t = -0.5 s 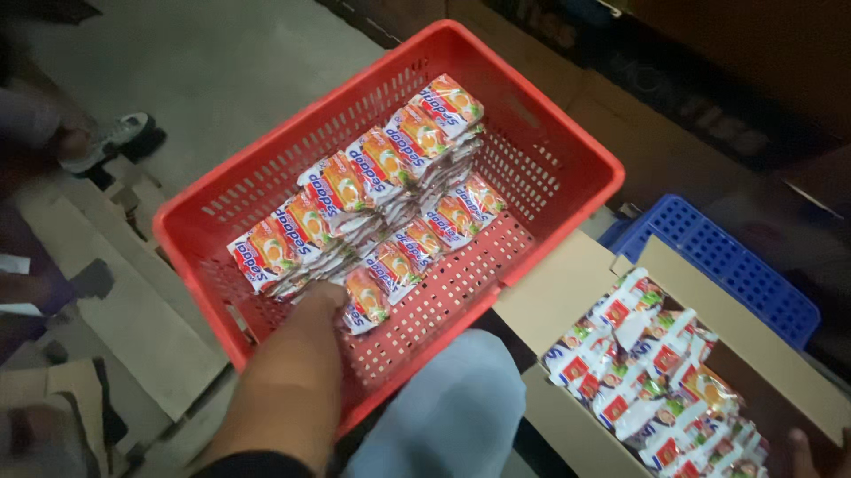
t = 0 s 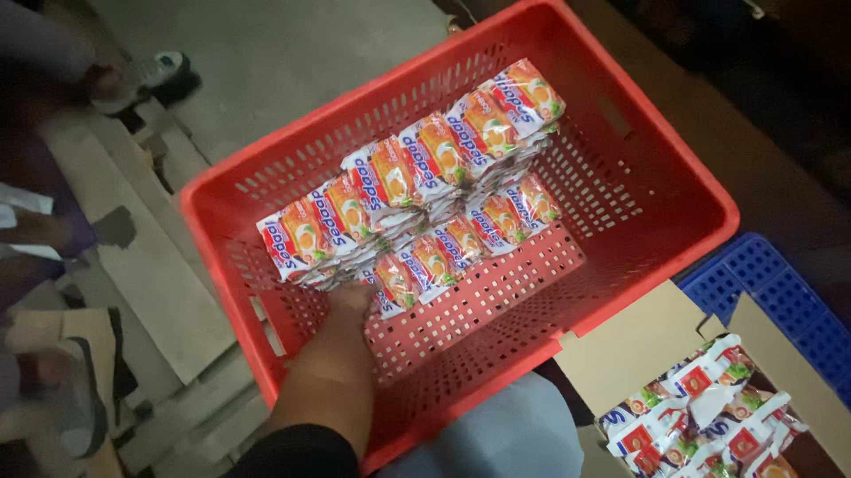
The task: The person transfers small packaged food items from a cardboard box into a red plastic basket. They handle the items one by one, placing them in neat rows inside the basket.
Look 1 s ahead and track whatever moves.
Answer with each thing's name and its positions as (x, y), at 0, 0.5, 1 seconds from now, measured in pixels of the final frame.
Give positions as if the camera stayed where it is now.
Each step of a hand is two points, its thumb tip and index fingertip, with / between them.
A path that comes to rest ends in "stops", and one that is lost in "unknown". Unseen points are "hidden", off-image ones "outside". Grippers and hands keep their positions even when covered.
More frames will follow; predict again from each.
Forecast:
left hand: (384, 290)/(379, 296) (393, 259)/(392, 264) (723, 278)/(706, 257)

